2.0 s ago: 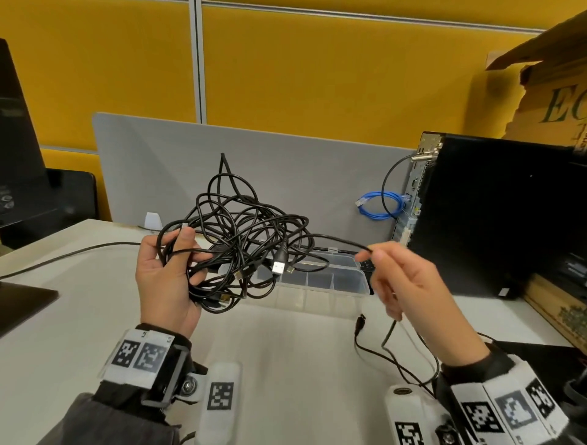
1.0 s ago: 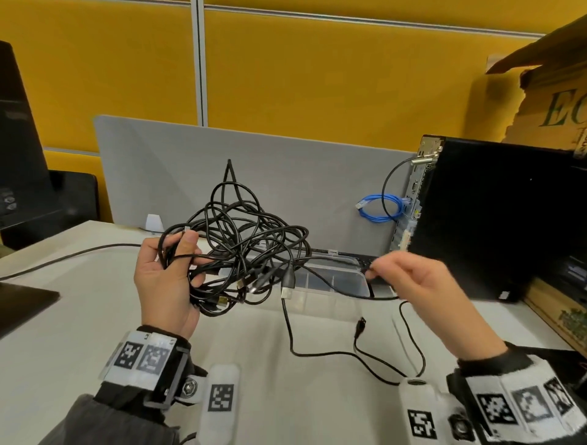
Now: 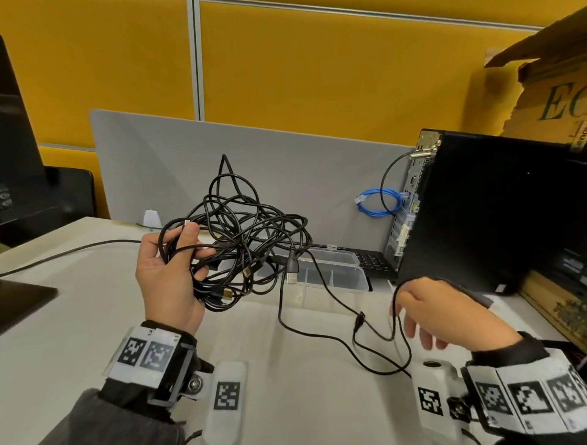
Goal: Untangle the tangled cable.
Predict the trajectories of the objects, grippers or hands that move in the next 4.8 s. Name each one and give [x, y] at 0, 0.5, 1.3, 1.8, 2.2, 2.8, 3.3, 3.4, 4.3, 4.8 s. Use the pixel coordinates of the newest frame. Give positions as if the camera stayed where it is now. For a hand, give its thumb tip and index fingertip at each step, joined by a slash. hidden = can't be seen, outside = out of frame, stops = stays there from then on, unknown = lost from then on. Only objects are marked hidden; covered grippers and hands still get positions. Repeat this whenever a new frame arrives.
tangled black cable bundle: [238, 240] [249, 251] [223, 239] [233, 240] [266, 258] [273, 255] [293, 258] [298, 261] [298, 277] [295, 285]
left hand: [189, 224]/[178, 233] [209, 231]/[195, 240] [175, 222]/[160, 233] [183, 223]/[172, 232] [231, 236]/[217, 240] [226, 232]/[216, 236] [264, 262]/[268, 251] [274, 273]/[274, 268] [268, 256]/[276, 264] [272, 258]/[282, 269]
right hand: [398, 300]/[389, 318] [315, 286]/[316, 312] [419, 260]/[430, 241] [362, 242]/[360, 270] [438, 222]/[433, 240] [332, 269]/[338, 284] [335, 274]/[333, 268] [341, 269]/[339, 261] [352, 256]/[335, 251] [334, 281]/[308, 279]

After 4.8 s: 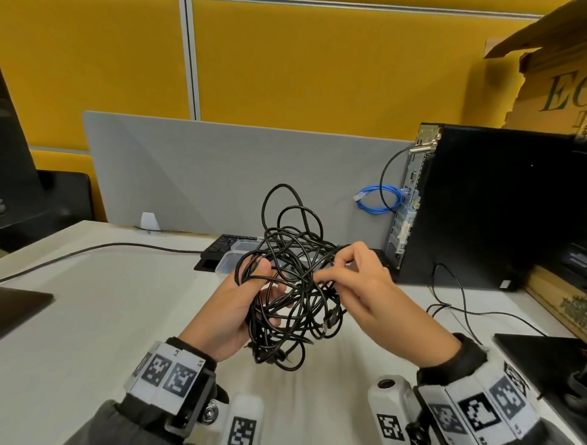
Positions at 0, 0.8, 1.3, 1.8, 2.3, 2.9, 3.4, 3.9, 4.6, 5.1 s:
tangled black cable bundle: [292, 286] [265, 240] [266, 245] [233, 248] [258, 257] [285, 270] [288, 271] [300, 290] [302, 285] [305, 276]
left hand: [267, 260]/[279, 270] [257, 238]/[266, 237] [259, 250]/[261, 237] [232, 242]/[236, 228] [248, 237]/[268, 228] [309, 291]/[303, 236] [322, 288]/[322, 256] [311, 342]/[334, 289] [292, 327]/[331, 302] [291, 310]/[324, 302]
right hand: [332, 281]/[305, 280] [315, 267]/[304, 286] [291, 318]/[282, 336] [426, 209]/[418, 214] [301, 296]/[293, 301] [305, 284]/[297, 288] [285, 299]/[295, 290] [398, 223]/[395, 246] [324, 283]/[335, 298] [338, 262]/[335, 262]

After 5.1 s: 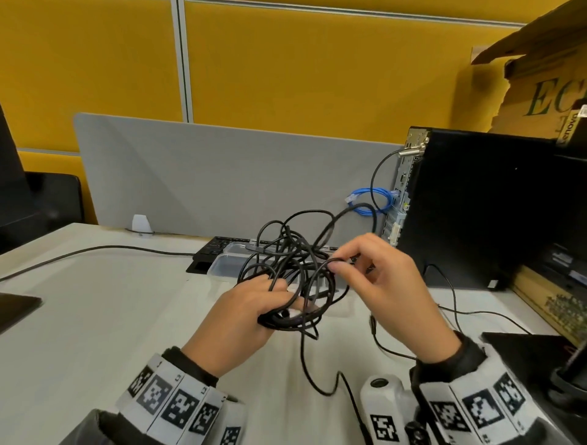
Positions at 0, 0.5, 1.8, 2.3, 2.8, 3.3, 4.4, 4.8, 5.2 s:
tangled black cable bundle: [295, 277] [293, 270] [304, 286] [288, 284] [290, 295] [287, 300] [281, 306] [273, 294] [280, 260]
left hand: [282, 311]/[314, 303] [257, 306]/[293, 293] [267, 316]/[297, 315] [253, 307]/[283, 295] [256, 317]/[295, 313] [277, 322]/[278, 301] [276, 318]/[289, 279] [271, 299]/[279, 261] [279, 295]/[281, 261]
right hand: [328, 263]/[325, 263] [415, 222]/[404, 225] [462, 229]/[449, 234] [432, 220]/[437, 240] [361, 239]/[356, 259] [402, 257]/[404, 270] [301, 277]/[305, 290] [351, 251]/[366, 283] [316, 307]/[313, 326]

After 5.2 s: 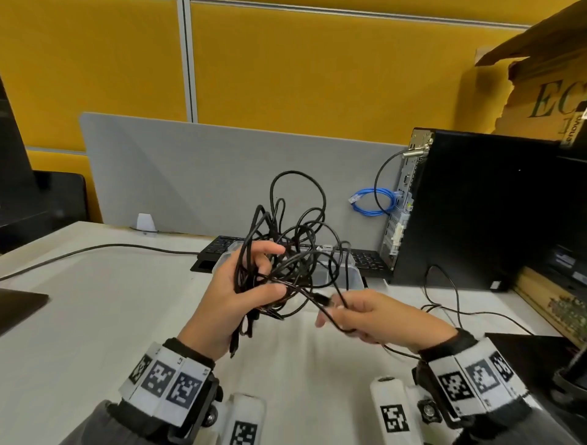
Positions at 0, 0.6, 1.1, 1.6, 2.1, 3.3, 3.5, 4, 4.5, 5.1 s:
tangled black cable bundle: [286, 259] [288, 331] [293, 346] [261, 348] [268, 346] [267, 357] [250, 345] [251, 343] [270, 332] [272, 333]
left hand: [286, 293]/[288, 260] [288, 348]/[302, 308] [319, 307]/[327, 238] [257, 297]/[252, 299] [261, 284]/[268, 276] [251, 283]/[266, 278] [239, 279]/[247, 269] [229, 273]/[235, 267] [247, 302]/[255, 268] [245, 272]/[245, 282]
right hand: [321, 305]/[318, 324] [339, 282]/[341, 291] [329, 274]/[329, 281] [482, 215]/[465, 227] [296, 305]/[289, 287] [296, 313]/[287, 316] [346, 258]/[346, 280] [381, 283]/[379, 274] [317, 334]/[316, 345] [313, 285]/[304, 272]

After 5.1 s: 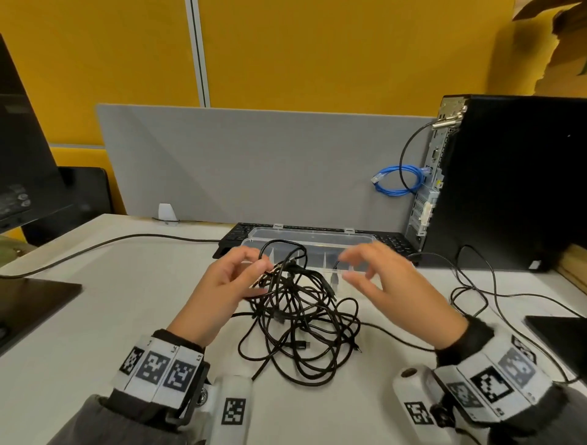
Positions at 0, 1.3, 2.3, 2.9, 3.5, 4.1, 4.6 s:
tangled black cable bundle: [299, 319] [310, 347] [310, 349] [303, 351] [302, 348] stops
left hand: [268, 258]/[269, 268] [293, 289]/[295, 269] [305, 301]/[303, 294] [299, 291]/[298, 285] [296, 291]/[289, 290] [273, 273]/[253, 292] [271, 272]/[255, 290]
right hand: [340, 269]/[330, 256] [273, 242]/[301, 256] [362, 133]/[379, 170] [275, 271]/[268, 245] [405, 138]/[401, 171] [346, 321]/[356, 323] [384, 247]/[377, 264]

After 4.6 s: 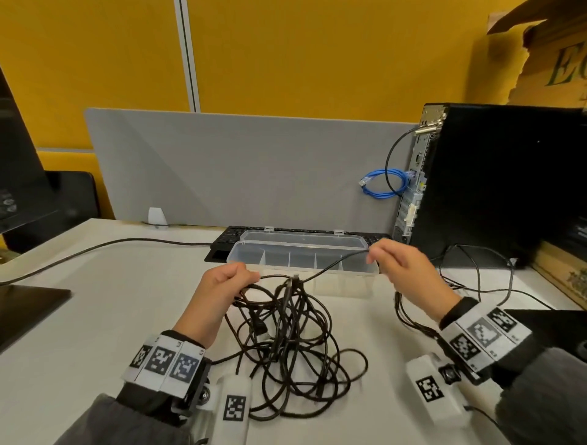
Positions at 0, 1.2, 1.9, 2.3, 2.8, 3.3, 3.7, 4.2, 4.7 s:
tangled black cable bundle: [292, 344] [296, 349] [303, 344] [301, 349] [300, 345] [310, 327] [328, 345] [356, 330] [364, 337]
left hand: [264, 272]/[249, 290] [281, 275]/[257, 289] [254, 316]/[259, 303] [284, 277]/[284, 256] [291, 308]/[291, 265] [265, 274]/[278, 281] [291, 288]/[282, 305] [275, 209]/[286, 228] [363, 255]/[364, 254]
right hand: [372, 247]/[365, 263] [306, 292]/[308, 292] [326, 278]/[307, 278] [315, 262]/[298, 273] [298, 273]/[305, 277] [326, 268]/[317, 242] [311, 273]/[298, 274] [366, 252]/[362, 261] [373, 255]/[377, 269]

